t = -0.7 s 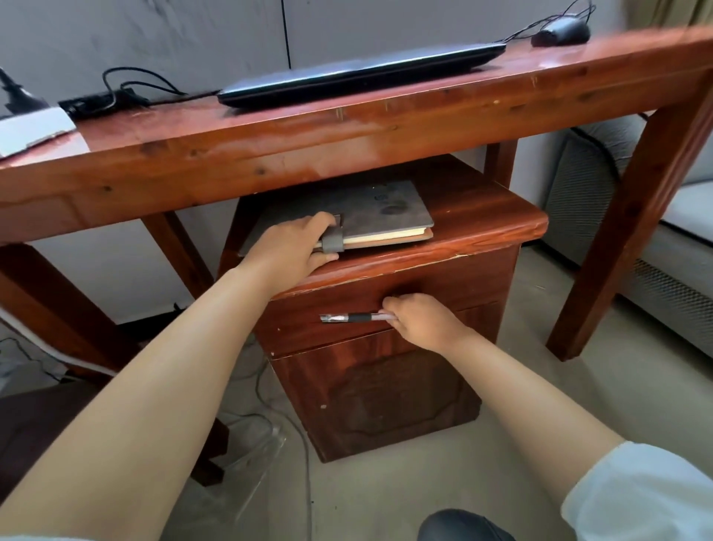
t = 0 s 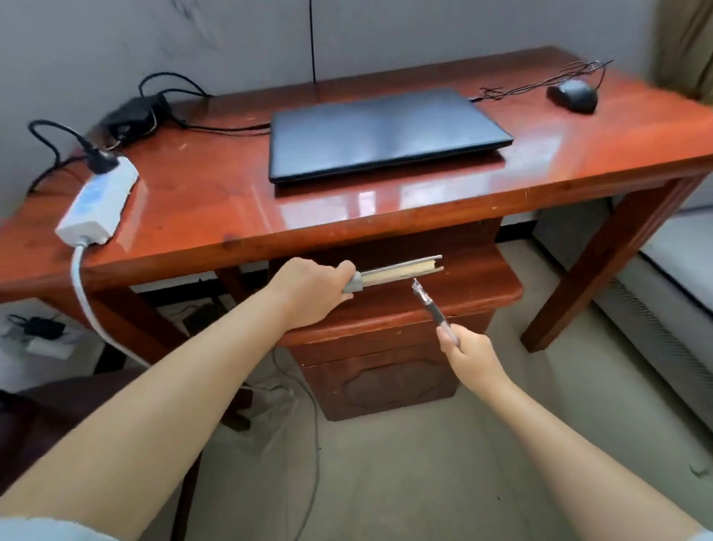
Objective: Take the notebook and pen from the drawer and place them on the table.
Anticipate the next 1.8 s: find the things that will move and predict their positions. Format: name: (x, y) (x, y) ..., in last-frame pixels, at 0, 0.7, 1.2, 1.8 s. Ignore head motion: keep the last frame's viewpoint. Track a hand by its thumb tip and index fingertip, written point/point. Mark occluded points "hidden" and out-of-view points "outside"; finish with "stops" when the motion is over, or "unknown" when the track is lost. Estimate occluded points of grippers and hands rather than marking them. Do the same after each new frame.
gray notebook: (373, 274) (28, 104) (154, 118) (189, 175)
clear pen with black grip: (436, 313) (237, 94) (296, 95) (275, 151)
left hand: (349, 290)/(335, 276) (12, 25)/outside (181, 114)/(179, 104) (229, 164)/(208, 170)
right hand: (438, 331)/(454, 355) (263, 120)/(254, 146) (307, 116)/(306, 114) (273, 161)/(278, 164)

